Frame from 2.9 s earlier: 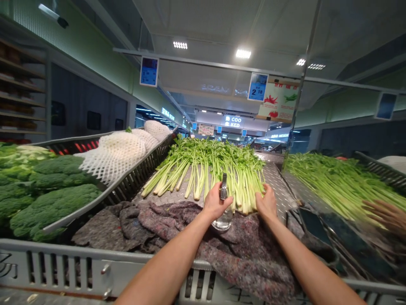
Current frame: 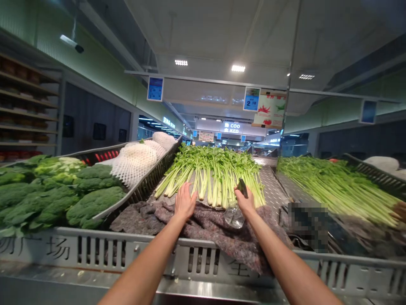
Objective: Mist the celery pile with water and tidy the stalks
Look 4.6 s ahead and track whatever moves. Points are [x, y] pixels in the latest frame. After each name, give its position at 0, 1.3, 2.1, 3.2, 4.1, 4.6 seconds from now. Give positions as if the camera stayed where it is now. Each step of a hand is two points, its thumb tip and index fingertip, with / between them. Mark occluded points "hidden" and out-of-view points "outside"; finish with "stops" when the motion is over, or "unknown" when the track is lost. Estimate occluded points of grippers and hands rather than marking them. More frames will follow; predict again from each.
clear spray bottle with black trigger: [237, 209] [236, 218] [234, 214] [238, 211] [252, 210] [247, 210]
left hand: [194, 191]/[191, 184] [192, 195]/[189, 189] [211, 199]/[208, 187] [207, 196]/[202, 186] [216, 194]/[213, 183] [214, 193]/[210, 183]
right hand: [236, 190]/[235, 187] [235, 199]/[233, 197] [233, 197]/[233, 193] [242, 194]/[242, 191] [254, 193]/[255, 189] [249, 193]/[248, 189]

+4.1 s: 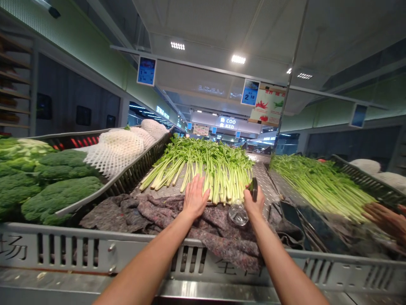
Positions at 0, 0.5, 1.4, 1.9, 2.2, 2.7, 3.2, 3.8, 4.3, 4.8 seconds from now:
clear spray bottle with black trigger: [243, 208] [239, 208] [222, 205] [216, 206] [218, 205] [202, 203] [197, 207] [207, 197] [210, 192] [205, 195]
left hand: [207, 190]/[204, 178] [205, 188]/[201, 177] [193, 186]/[189, 175] [191, 185]/[187, 175] [180, 185]/[176, 174] [176, 184]/[172, 175] [176, 185]/[172, 175] [182, 183]/[178, 173] [184, 176]/[181, 167] [182, 179]/[178, 171]
right hand: [247, 190]/[248, 186] [242, 190]/[241, 186] [224, 187]/[225, 183] [217, 190]/[217, 185] [219, 187]/[219, 183] [204, 185]/[205, 181] [196, 190]/[195, 184] [209, 180]/[210, 176] [212, 174]/[212, 173] [206, 180]/[206, 175]

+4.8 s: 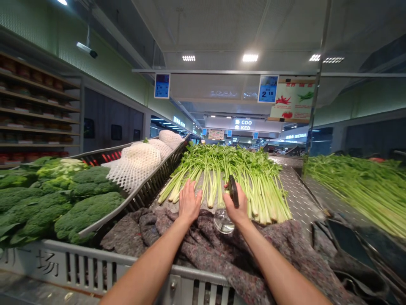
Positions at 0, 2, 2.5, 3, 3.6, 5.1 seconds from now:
clear spray bottle with black trigger: [226, 211] [258, 191] [266, 204] [266, 204] [280, 225] [254, 224]
left hand: [200, 191]/[195, 182] [275, 261]/[292, 229] [228, 186]/[223, 175] [234, 191]/[229, 179] [233, 190]/[229, 179] [225, 200]/[220, 188]
right hand: [227, 194]/[226, 187] [251, 187]/[251, 183] [266, 184]/[267, 182] [268, 185]/[269, 182] [278, 200]/[277, 194] [256, 200]/[256, 197]

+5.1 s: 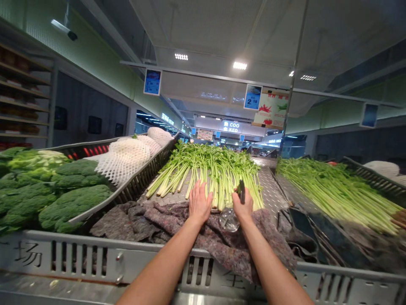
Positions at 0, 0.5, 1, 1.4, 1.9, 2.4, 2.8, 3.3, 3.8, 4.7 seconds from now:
clear spray bottle with black trigger: [233, 212] [232, 221] [232, 220] [230, 217] [213, 212] [211, 214] [203, 215] [189, 209] [177, 218] [189, 204]
right hand: [235, 191]/[235, 190] [232, 200]/[231, 198] [232, 201]/[231, 197] [232, 198]/[231, 193] [214, 194]/[215, 189] [212, 195]/[212, 191] [202, 194]/[202, 191] [188, 188]/[188, 186] [176, 195]/[175, 192] [181, 195]/[190, 177]

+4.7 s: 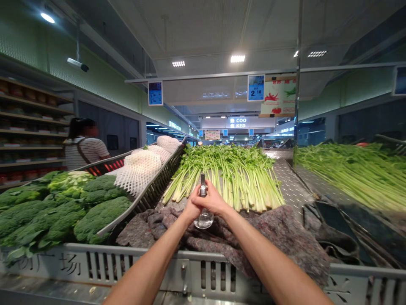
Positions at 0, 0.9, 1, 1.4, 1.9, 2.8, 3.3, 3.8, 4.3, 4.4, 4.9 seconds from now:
clear spray bottle with black trigger: [204, 208] [194, 206] [195, 209] [197, 211] [198, 212] [203, 209] [213, 214] [215, 215] [221, 213] [226, 212] [228, 217]
left hand: [209, 197]/[207, 185] [198, 196]/[195, 188] [200, 199]/[199, 189] [202, 201]/[200, 190] [203, 203]/[202, 191] [209, 199]/[208, 191] [220, 204]/[219, 194] [222, 207]/[221, 196] [228, 206]/[228, 193] [234, 206]/[234, 194] [236, 210]/[236, 199]
right hand: [194, 199]/[201, 180] [249, 190]/[252, 183] [249, 190]/[252, 184] [249, 192]/[251, 186] stops

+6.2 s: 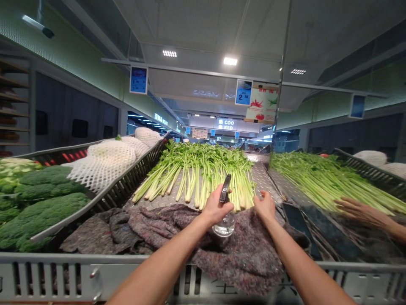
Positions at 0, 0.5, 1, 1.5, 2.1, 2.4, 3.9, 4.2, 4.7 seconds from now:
clear spray bottle with black trigger: [223, 213] [231, 219] [228, 215] [222, 215] [213, 210] [202, 207] [198, 210] [196, 208] [196, 207]
left hand: [230, 206]/[231, 193] [239, 212]/[240, 198] [235, 206]/[236, 192] [229, 207]/[229, 192] [220, 203]/[220, 189] [208, 200]/[209, 186] [204, 201]/[202, 189] [201, 198]/[199, 188] [200, 197]/[198, 186]
right hand: [257, 197]/[260, 191] [256, 196]/[259, 190] [256, 197]/[259, 191] [255, 197]/[259, 192] [254, 196]/[258, 189] [240, 181]/[242, 172] [236, 193]/[238, 185] stops

